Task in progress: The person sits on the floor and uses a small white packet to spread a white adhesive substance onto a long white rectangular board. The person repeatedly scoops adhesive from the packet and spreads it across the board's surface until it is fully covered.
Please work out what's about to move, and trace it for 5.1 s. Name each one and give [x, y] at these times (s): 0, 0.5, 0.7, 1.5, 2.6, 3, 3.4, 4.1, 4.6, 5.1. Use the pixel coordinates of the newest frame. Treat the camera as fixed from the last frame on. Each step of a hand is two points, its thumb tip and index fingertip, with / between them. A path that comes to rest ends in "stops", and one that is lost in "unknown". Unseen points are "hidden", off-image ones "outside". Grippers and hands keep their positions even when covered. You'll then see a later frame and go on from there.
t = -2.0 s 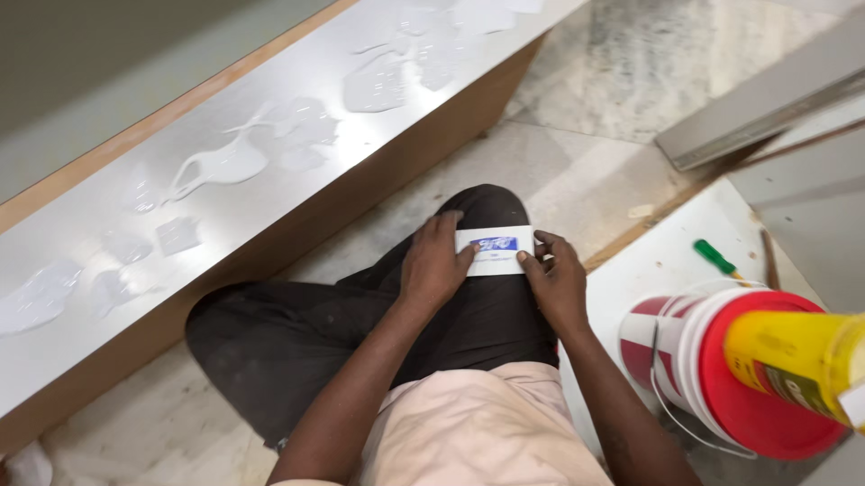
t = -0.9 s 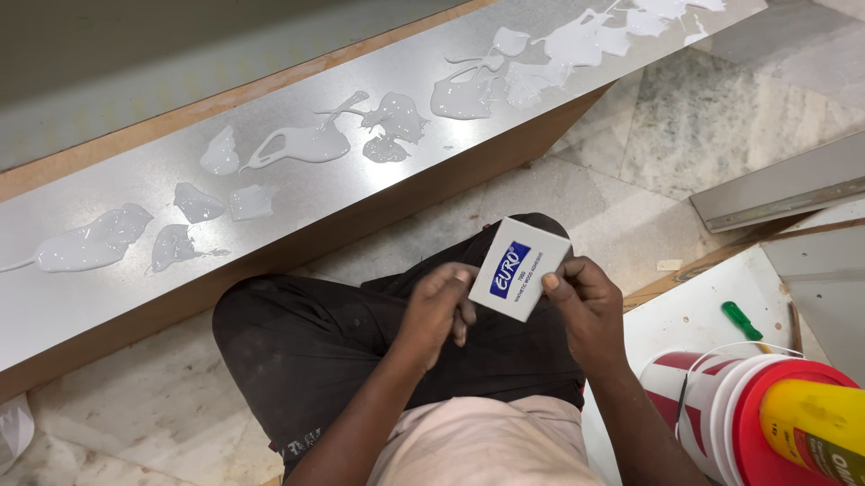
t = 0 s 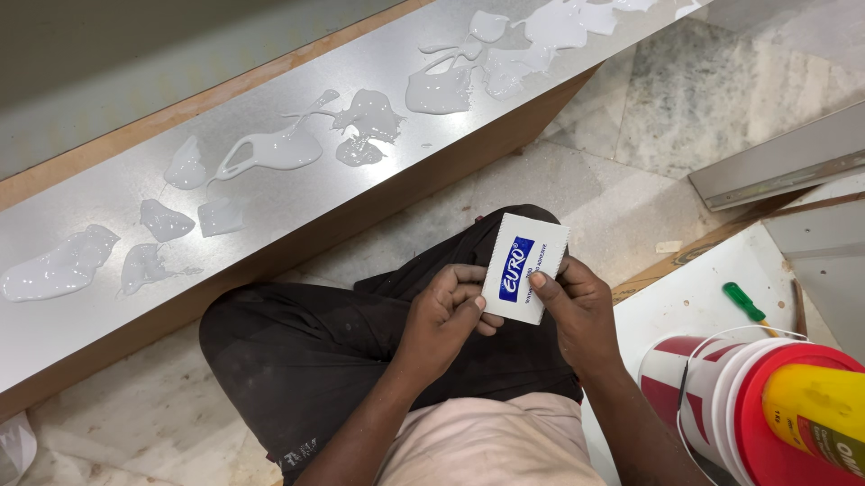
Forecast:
white EURO spreader card with blue logo: [524, 267] [510, 278] [513, 276] [515, 272] [503, 276] [511, 268] [504, 253] [531, 247] [591, 251] [476, 229]
left hand: [480, 296]/[489, 281] [474, 294]/[476, 295] [472, 290]/[472, 293] [478, 295]/[477, 297] [476, 237]/[480, 236] [490, 262]/[492, 266] [490, 250]/[494, 264] [546, 286]/[536, 262] [512, 336]/[545, 264] [371, 154]/[312, 50]
right hand: [536, 275]/[526, 269] [516, 289]/[523, 285] [519, 286]/[518, 285] [520, 281]/[522, 284] [514, 283]/[505, 276] [524, 271]/[515, 275] [573, 256]/[567, 250] [538, 261]/[541, 241] [617, 232]/[606, 232] [485, 201]/[476, 202]

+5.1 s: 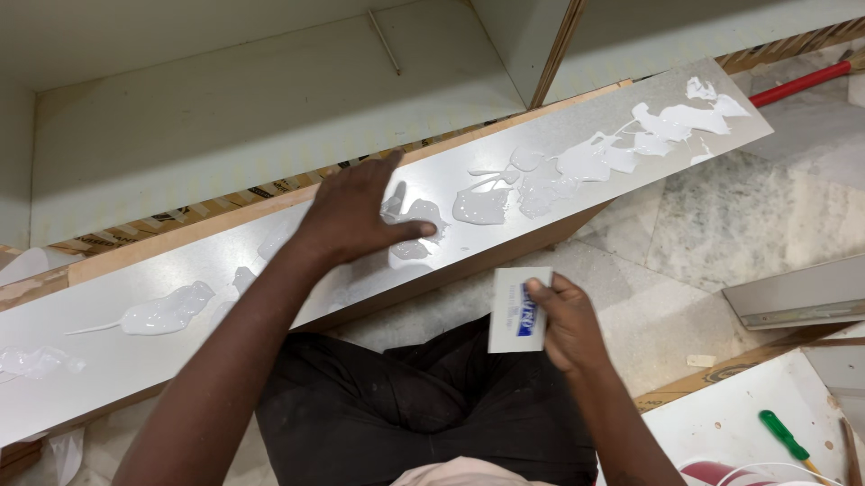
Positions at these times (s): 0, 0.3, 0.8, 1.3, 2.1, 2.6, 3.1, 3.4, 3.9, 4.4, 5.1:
white EURO spreader card with blue logo: [520, 309] [474, 314] [464, 301] [368, 326] [252, 361] [218, 390] [523, 364] [657, 297] [725, 191] [580, 138] [598, 133]
long white laminate board: [314, 250] [314, 250] [314, 250] [270, 251] [176, 285] outside [186, 290] [205, 275] stops
left hand: [435, 238]/[397, 151] [392, 196]/[362, 150] [242, 356]/[258, 349] [191, 351]/[211, 340] [37, 380]/[34, 371] [5, 379]/[4, 369] [203, 349]/[125, 336] [454, 297]/[438, 197] [505, 251]/[505, 135] stops
right hand: [531, 285]/[522, 284] [481, 285]/[475, 278] [459, 260]/[449, 267] [352, 288]/[350, 296] [224, 324]/[226, 328] [203, 366]/[196, 355] [515, 348]/[521, 294] [668, 288]/[658, 276] [721, 201]/[731, 186] [598, 150]/[592, 148] [617, 138]/[621, 118]

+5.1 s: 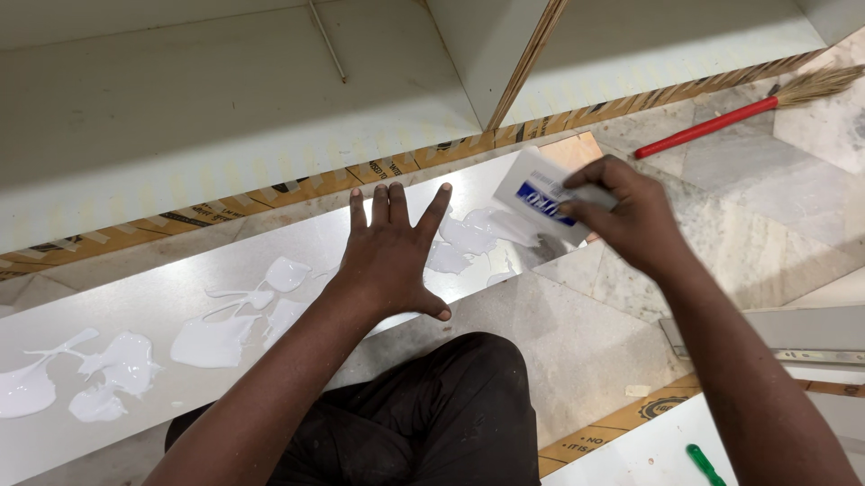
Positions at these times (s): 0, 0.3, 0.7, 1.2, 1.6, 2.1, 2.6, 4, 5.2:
white EURO spreader card with blue logo: [545, 197] [511, 202] [541, 173] [537, 161] [559, 137] [558, 203] [586, 221] [597, 245] [617, 233]
right hand: [563, 206]/[568, 183] [526, 202]/[531, 179] [556, 175]/[559, 166] [550, 162]/[553, 153] [568, 135]/[576, 129] [567, 202]/[575, 202] [584, 225]/[594, 224] [612, 247]/[617, 246] [629, 233]/[646, 235]

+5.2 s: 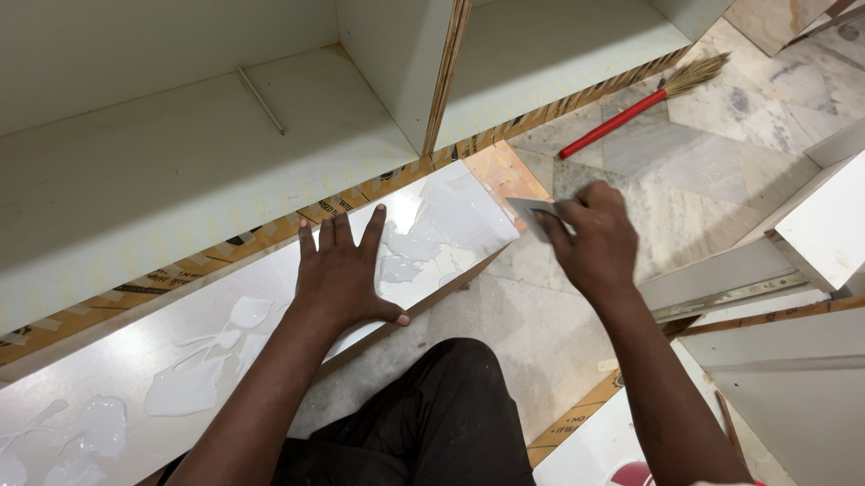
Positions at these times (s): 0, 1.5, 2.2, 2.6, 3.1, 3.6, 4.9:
white EURO spreader card with blue logo: [534, 216] [417, 198] [450, 240] [487, 310] [516, 292] [479, 294] [504, 269]
left hand: [405, 331]/[378, 207] [407, 335]/[374, 212] [409, 329]/[373, 212] [407, 333]/[379, 209] [403, 341]/[390, 208] [406, 333]/[382, 203] [343, 380]/[361, 378]
right hand: [543, 214]/[557, 213] [427, 173]/[432, 174] [457, 253]/[446, 233] [504, 325]/[490, 306] [526, 275]/[522, 269] [484, 285]/[488, 273] [501, 253]/[504, 246]

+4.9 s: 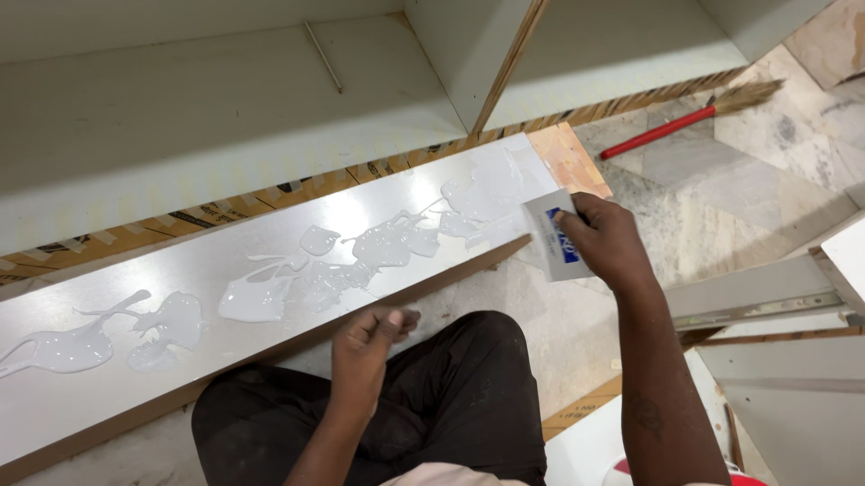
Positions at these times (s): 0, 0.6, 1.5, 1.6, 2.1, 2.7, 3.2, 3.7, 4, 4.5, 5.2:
white EURO spreader card with blue logo: [558, 235] [432, 196] [448, 157] [447, 162] [444, 190] [439, 232] hidden hidden hidden hidden hidden
long white laminate board: [73, 351] [73, 350] [82, 338] [84, 337] [88, 343] [76, 332] [78, 337] [102, 317] [101, 321] [96, 318] [105, 314]
left hand: [396, 314]/[410, 318] [367, 330]/[377, 316] [348, 332]/[361, 317] [344, 332]/[357, 318] [346, 340]/[353, 322] [343, 346]/[352, 322] [332, 364]/[343, 344] [334, 364]/[342, 346] [326, 361]/[335, 345] stops
right hand: [559, 218]/[560, 214] [440, 201]/[447, 205] [464, 167]/[469, 168] [486, 156]/[489, 158] [417, 139]/[416, 143] [452, 256]/[448, 240] [382, 176]/[383, 181] [455, 149]/[454, 148] [390, 132]/[394, 136] [355, 160]/[356, 166] [286, 195]/[285, 198]

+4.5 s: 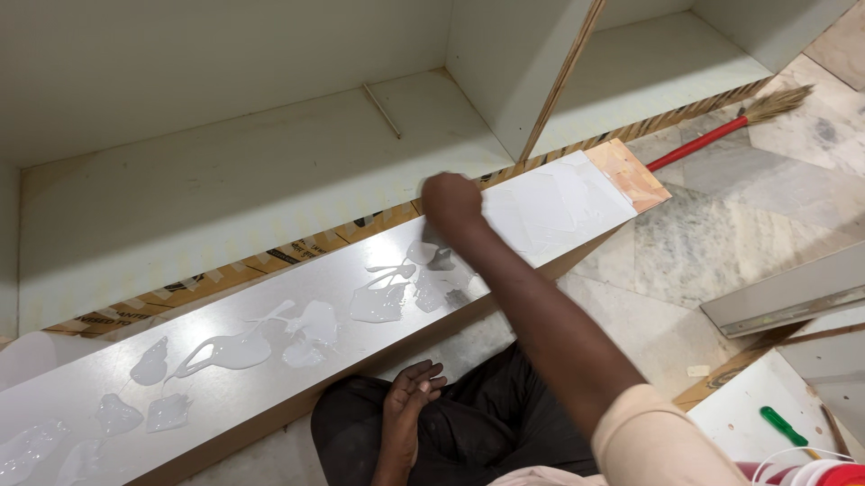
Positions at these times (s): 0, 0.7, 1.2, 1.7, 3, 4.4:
white EURO spreader card with blue logo: hidden hidden hidden hidden [428, 230] [373, 237]
long white laminate board: [238, 351] [249, 345] [246, 339] [249, 340] [260, 352] [246, 357]
left hand: [428, 379]/[431, 362] [431, 380]/[435, 360] [433, 377]/[436, 357] [430, 371]/[434, 352] [407, 360]/[418, 363] [304, 408]/[286, 399]
right hand: [435, 195]/[436, 200] [382, 230]/[381, 233] [421, 206]/[421, 207] [319, 183]/[321, 187] [436, 232]/[429, 224] [362, 230]/[362, 215]

